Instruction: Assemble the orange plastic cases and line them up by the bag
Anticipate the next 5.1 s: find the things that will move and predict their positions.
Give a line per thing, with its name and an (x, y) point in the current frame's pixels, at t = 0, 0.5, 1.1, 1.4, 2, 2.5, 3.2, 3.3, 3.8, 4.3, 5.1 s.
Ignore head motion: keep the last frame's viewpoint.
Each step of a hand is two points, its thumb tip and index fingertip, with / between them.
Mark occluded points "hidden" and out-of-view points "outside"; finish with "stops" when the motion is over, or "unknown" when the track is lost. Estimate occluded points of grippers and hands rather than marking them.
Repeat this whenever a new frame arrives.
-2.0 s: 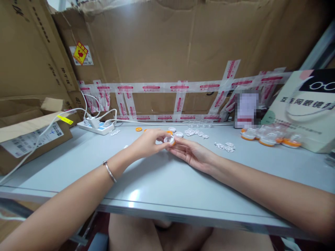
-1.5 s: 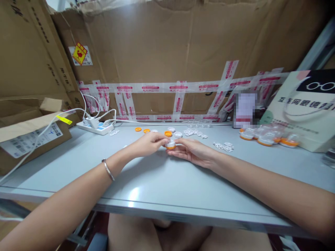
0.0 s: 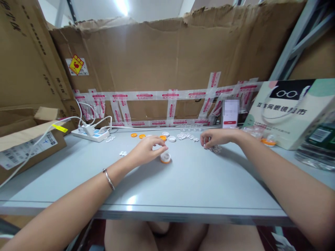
small white plastic holder: (206, 146) (169, 137) (166, 137) (163, 137) (163, 136) (165, 137) (168, 138) (168, 138) (167, 138) (167, 139) (169, 146)
white perforated plastic flap: hidden hidden hidden hidden (194, 132) (177, 132) (170, 137) (170, 137) (169, 139) (170, 139) (170, 146)
left hand: (168, 148)/(167, 150) (171, 146)/(171, 140) (168, 138)/(166, 139) (165, 135)/(163, 137) (165, 136)/(163, 138) (166, 136)/(165, 137) (168, 138)/(168, 137) (168, 138)/(167, 138) (170, 141)/(168, 140) (167, 138)/(167, 137) (173, 148)/(167, 148)
right hand: (205, 149)/(205, 147) (172, 133)/(172, 133) (164, 141)/(164, 143) (192, 131)/(193, 132) (191, 132)/(193, 133) (178, 132)/(179, 130) (171, 140)/(171, 132) (171, 140)/(171, 133) (169, 141)/(168, 138) (171, 142)/(168, 138) (167, 151)/(170, 143)

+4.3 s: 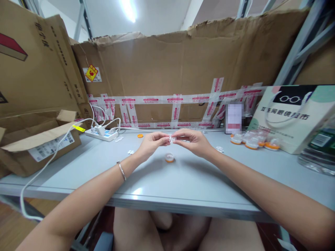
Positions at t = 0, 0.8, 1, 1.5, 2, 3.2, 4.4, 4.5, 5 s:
small white plastic holder: (171, 139) (172, 146) (172, 145) (173, 148) (175, 150) (171, 141) (173, 145) (172, 146) (171, 152)
white perforated plastic flap: (173, 139) (173, 146) (174, 145) (176, 148) (178, 150) hidden hidden hidden hidden
white perforated plastic flap: hidden hidden hidden hidden (192, 137) (174, 140) (175, 144) (174, 146) hidden
left hand: (171, 139)/(171, 138) (176, 148)/(171, 147) (174, 144)/(171, 146) (173, 150)/(171, 148) (175, 153)/(172, 150) (171, 145)/(168, 143) (172, 150)/(169, 146) (171, 153)/(168, 147) (172, 161)/(169, 156)
right hand: (174, 142)/(172, 139) (170, 150)/(174, 143) (172, 148)/(172, 142) (192, 132)/(191, 127) (193, 140)/(191, 138) (174, 143)/(172, 138) (173, 149)/(173, 143) (173, 150)/(173, 144) (172, 153)/(165, 151)

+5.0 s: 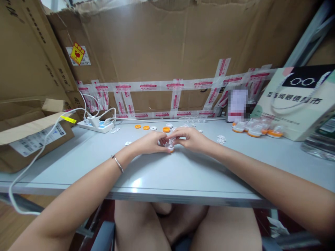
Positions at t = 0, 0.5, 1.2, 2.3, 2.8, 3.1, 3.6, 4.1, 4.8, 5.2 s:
clear plastic dome cap: hidden hidden hidden (210, 121) (210, 121) (208, 119) (205, 112) (172, 132) (170, 139) (170, 138)
right hand: (172, 143)/(165, 141) (174, 140)/(163, 141) (173, 143)/(167, 141) (170, 144)/(165, 143) (210, 120)/(204, 114) (205, 122)/(201, 117) (202, 114)/(203, 110) (175, 136)/(173, 131) (173, 143)/(170, 141) (171, 140)/(170, 136)

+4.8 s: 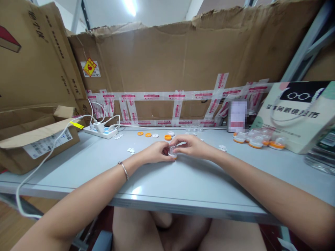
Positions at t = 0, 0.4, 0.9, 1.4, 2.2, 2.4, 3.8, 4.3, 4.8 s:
orange and white round case base: (172, 153) (172, 152) (175, 143) (178, 145) (173, 139) (175, 141) (172, 140) (174, 138) (176, 138)
clear plastic dome cap: (172, 148) (172, 147) (176, 137) (179, 138) (175, 133) (176, 135) (172, 135) (172, 131) (177, 131)
left hand: (176, 159)/(173, 154) (176, 155)/(173, 151) (179, 145)/(180, 142) (180, 147)/(182, 144) (179, 142)/(176, 138) (180, 143)/(179, 141) (179, 143)/(173, 139) (172, 134)/(176, 138) (175, 145)/(174, 124)
right hand: (174, 151)/(171, 149) (173, 148)/(172, 145) (176, 138)/(177, 134) (180, 137)/(179, 135) (178, 135)/(180, 131) (181, 136)/(181, 132) (175, 136)/(177, 133) (179, 143)/(172, 122) (180, 141)/(175, 124)

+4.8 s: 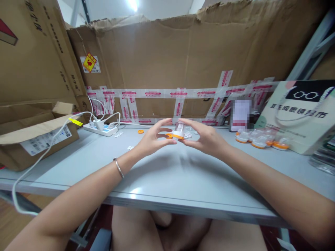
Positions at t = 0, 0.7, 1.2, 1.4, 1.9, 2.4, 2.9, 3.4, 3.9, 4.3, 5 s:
orange and white round case base: (178, 136) (172, 149) (175, 142) (172, 151) (171, 145) (173, 146) (172, 147) (170, 148) (172, 144) stops
clear plastic dome cap: (180, 128) (173, 142) (175, 135) (172, 143) (171, 137) (172, 140) (171, 143) (170, 145) (172, 138) stops
left hand: (176, 144)/(176, 122) (174, 151)/(179, 137) (174, 148)/(176, 132) (173, 155)/(174, 141) (173, 148)/(170, 137) (172, 149)/(177, 133) (172, 144)/(171, 145) (173, 138)/(162, 145) (172, 134)/(174, 131) (173, 136)/(172, 131) (171, 131)/(178, 129)
right hand: (182, 140)/(177, 122) (177, 151)/(171, 138) (176, 147)/(173, 133) (175, 153)/(171, 144) (176, 148)/(171, 131) (170, 150)/(169, 148) (169, 152)/(167, 151) (166, 153)/(168, 153) (169, 146)/(169, 146) (168, 146)/(168, 146) (173, 142)/(171, 146)

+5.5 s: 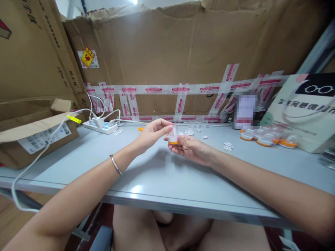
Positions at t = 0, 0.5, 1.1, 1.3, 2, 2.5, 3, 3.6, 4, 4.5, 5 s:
orange and white round case base: (173, 141) (174, 142) (174, 143) (173, 143) (174, 143) (225, 123) (231, 132) (237, 134) (238, 133) (240, 132) (240, 132)
clear plastic dome cap: (173, 132) (174, 135) (174, 135) (172, 137) (175, 135) (226, 118) hidden hidden hidden (241, 126) (241, 126)
left hand: (173, 126)/(174, 127) (177, 132)/(177, 126) (172, 129)/(181, 127) (174, 132)/(177, 127) (171, 129)/(177, 127) (162, 120)/(166, 120) (149, 122)/(152, 121) (118, 131)/(120, 131) (120, 132)/(120, 131) (175, 150)/(173, 150) (168, 139)/(168, 141)
right hand: (177, 136)/(167, 140) (176, 140)/(172, 143) (179, 140)/(171, 143) (176, 140)/(172, 143) (174, 139)/(171, 136) (220, 125)/(224, 118) (228, 129)/(239, 124) (231, 120)/(241, 116) (225, 116)/(227, 114) (195, 125)/(194, 126) (175, 154)/(176, 148)

